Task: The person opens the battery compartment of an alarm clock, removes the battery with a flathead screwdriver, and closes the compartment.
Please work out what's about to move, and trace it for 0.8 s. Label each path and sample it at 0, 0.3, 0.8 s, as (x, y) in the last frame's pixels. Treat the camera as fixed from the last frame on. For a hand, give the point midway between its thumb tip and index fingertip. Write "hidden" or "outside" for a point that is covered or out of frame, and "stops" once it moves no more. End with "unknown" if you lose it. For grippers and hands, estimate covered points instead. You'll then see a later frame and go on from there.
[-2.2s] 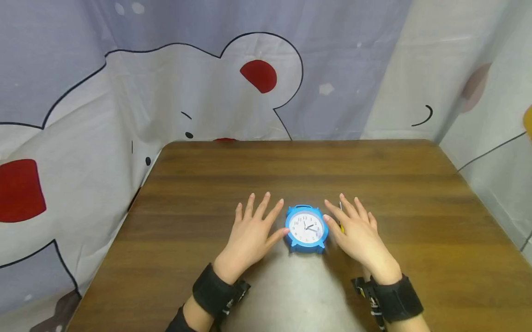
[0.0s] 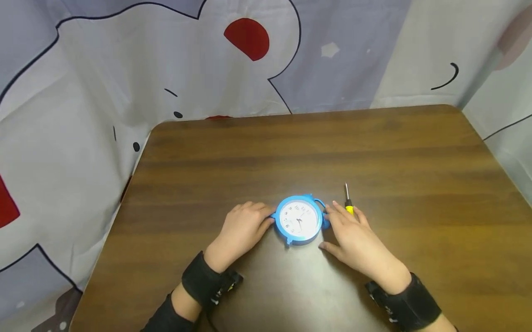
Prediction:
left hand: (273, 214) (271, 209) (267, 228)

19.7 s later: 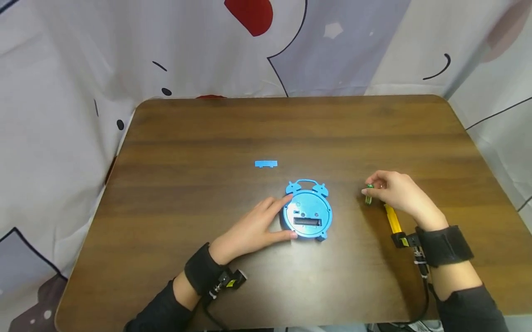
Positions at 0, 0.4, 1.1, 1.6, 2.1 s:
right hand: (358, 189) (357, 186) (358, 184) (358, 183) (325, 233)

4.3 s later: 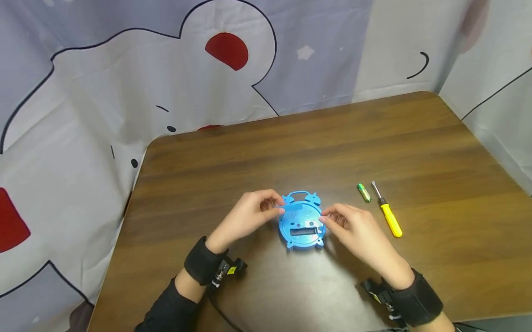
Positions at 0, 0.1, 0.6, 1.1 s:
blue battery cover: (292, 208) (301, 217) (303, 227) (303, 226)
left hand: (280, 207) (288, 215) (293, 225) (292, 225)

